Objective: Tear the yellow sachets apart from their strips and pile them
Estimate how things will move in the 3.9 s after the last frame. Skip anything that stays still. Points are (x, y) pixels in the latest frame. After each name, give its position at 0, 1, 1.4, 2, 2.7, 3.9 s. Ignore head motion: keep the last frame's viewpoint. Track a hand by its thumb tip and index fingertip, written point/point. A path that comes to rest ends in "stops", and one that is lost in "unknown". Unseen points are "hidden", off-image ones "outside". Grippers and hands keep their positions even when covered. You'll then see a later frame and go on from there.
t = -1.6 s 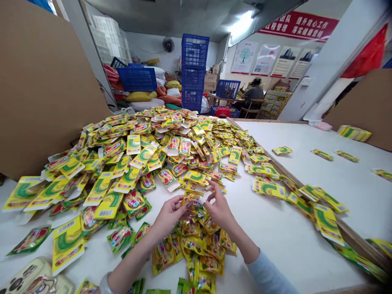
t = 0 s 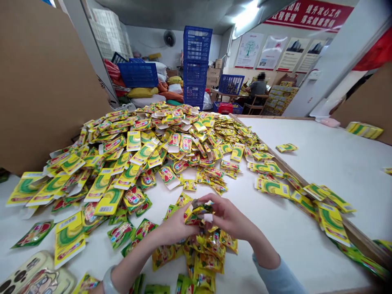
yellow sachet bunch: hidden hidden (202, 197) (188, 206) (215, 193) hidden
small yellow carton: (168, 176) (168, 176) (168, 176) (168, 176) (173, 179) (189, 219)
left hand: (198, 231)/(204, 212) (176, 217)/(171, 208) (177, 218)/(172, 206) (181, 196)/(183, 196) (171, 178)/(180, 175) (194, 231)/(191, 192)
right hand: (211, 214)/(198, 206) (208, 214)/(197, 197) (208, 197)/(204, 197) (194, 202)/(196, 202) (216, 194)/(213, 191) (206, 216)/(188, 216)

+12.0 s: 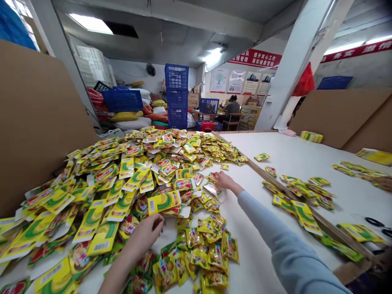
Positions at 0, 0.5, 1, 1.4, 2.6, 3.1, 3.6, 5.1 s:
yellow sachet bunch: hidden hidden (205, 261) (182, 259) (187, 227) (195, 247) (189, 249) hidden
small yellow carton: (164, 202) (164, 202) (164, 202) (164, 202) (175, 257) (181, 284) (186, 287) outside
left hand: (164, 224)/(166, 229) (181, 245)/(191, 236) (177, 268)/(182, 253) (168, 261)/(173, 248) (194, 259)/(188, 255) (195, 283)/(193, 279) (201, 285)/(198, 278) outside/(211, 265)
right hand: (212, 179)/(212, 176) (228, 220)/(222, 201) (215, 262)/(205, 260) (192, 264)/(192, 257) (198, 238)/(191, 229) (214, 254)/(208, 259) (208, 255)/(198, 259) outside

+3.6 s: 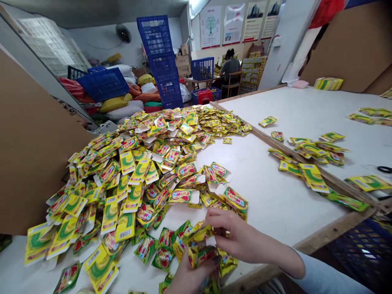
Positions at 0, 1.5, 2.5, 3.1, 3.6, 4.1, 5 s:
small yellow carton: (203, 256) (222, 268) hidden hidden hidden hidden hidden
green and yellow sachet bunch: hidden hidden (189, 231) (219, 223) (228, 202) (231, 220) hidden
small yellow carton: hidden hidden hidden hidden hidden (200, 218) (224, 258)
left hand: (215, 258)/(212, 248) (238, 293)/(223, 236) (169, 241)/(171, 244) unknown
right hand: (217, 236)/(208, 243) (246, 261)/(229, 265) (198, 220)/(193, 218) (221, 234)/(215, 223) (237, 211)/(233, 210) (232, 227)/(225, 225) (242, 255)/(227, 270)

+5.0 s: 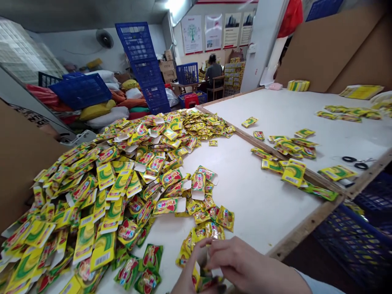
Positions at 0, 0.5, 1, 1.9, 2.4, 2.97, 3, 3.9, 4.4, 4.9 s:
small yellow carton: (205, 274) (265, 191) (257, 179) stops
yellow sachet bunch: hidden hidden (218, 219) (205, 232) (219, 222) (196, 228) (197, 234) hidden hidden hidden
small yellow carton: (169, 206) (169, 206) (169, 206) (169, 206) (170, 216) (189, 247) (190, 249) (219, 257) (271, 182) (271, 182)
green and yellow sachet bunch: hidden hidden hidden hidden hidden hidden hidden hidden (154, 279) (218, 215)
left hand: (218, 281)/(214, 240) (159, 245)/(160, 238) (161, 248)/(156, 247) (178, 222)/(183, 216) (168, 224)/(171, 213) (206, 258)/(204, 249) (206, 258)/(205, 251) (221, 276)/(208, 227) (156, 282)/(150, 270) (188, 240)/(181, 235)
right hand: (225, 266)/(208, 287) (273, 187)/(268, 181) (227, 216)/(223, 215) (206, 240)/(204, 238) (219, 222)/(221, 224) (207, 233)/(196, 237) (209, 235)/(197, 240) (240, 235)/(229, 243) (217, 214)/(216, 210) (225, 215)/(221, 210)

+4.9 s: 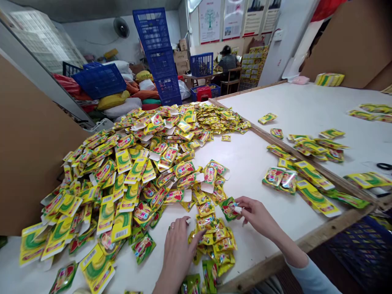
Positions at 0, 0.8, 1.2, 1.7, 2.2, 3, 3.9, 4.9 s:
green and yellow sachet bunch: (230, 208) (204, 215) (218, 211) (224, 213) (202, 223) hidden hidden hidden
small yellow carton: hidden (177, 195) (177, 195) (168, 198) (197, 238) (222, 246) hidden hidden
yellow sachet bunch: hidden hidden hidden hidden hidden hidden (209, 211) (196, 217)
left hand: (199, 228)/(192, 222) (201, 223)/(198, 226) (176, 201)/(174, 197) (171, 202)/(166, 198) (216, 243)/(211, 230) (224, 257)/(215, 218) (177, 222)/(175, 217) (194, 219)/(192, 212)
right hand: (237, 209)/(232, 203) (210, 220)/(215, 219) (218, 215)/(219, 214) (224, 215)/(223, 213) (219, 226)/(200, 222) (248, 234)/(235, 237) (223, 209)/(213, 202) (215, 215)/(211, 213)

